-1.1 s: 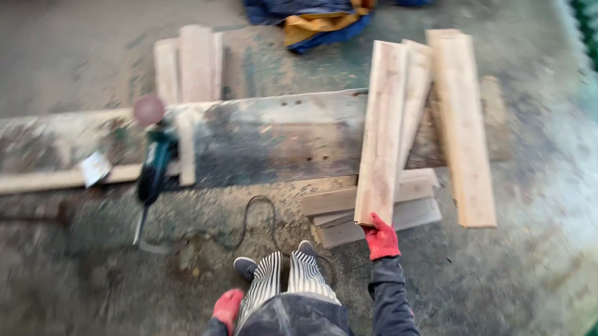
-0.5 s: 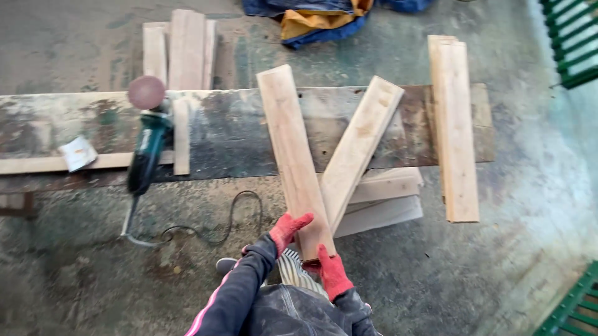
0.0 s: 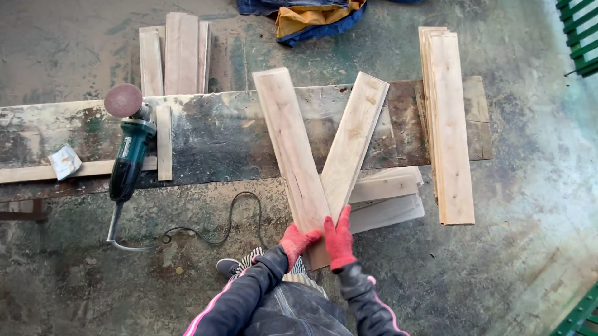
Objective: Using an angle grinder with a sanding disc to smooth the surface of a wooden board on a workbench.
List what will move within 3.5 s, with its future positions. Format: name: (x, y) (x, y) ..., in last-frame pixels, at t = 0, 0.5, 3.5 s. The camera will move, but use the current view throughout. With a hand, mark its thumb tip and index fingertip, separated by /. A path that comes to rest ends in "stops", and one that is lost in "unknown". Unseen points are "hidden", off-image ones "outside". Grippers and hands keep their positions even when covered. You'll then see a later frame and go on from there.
pinkish wooden board with a dark streak: (294, 168) (323, 162) hidden
small stack of pale wooden boards: (351, 147) (368, 154) (304, 263)
left hand: (327, 232)/(311, 228) (321, 217)/(313, 217) outside
right hand: (329, 212)/(350, 202) (350, 210)/(352, 212) (309, 269)/(319, 277)

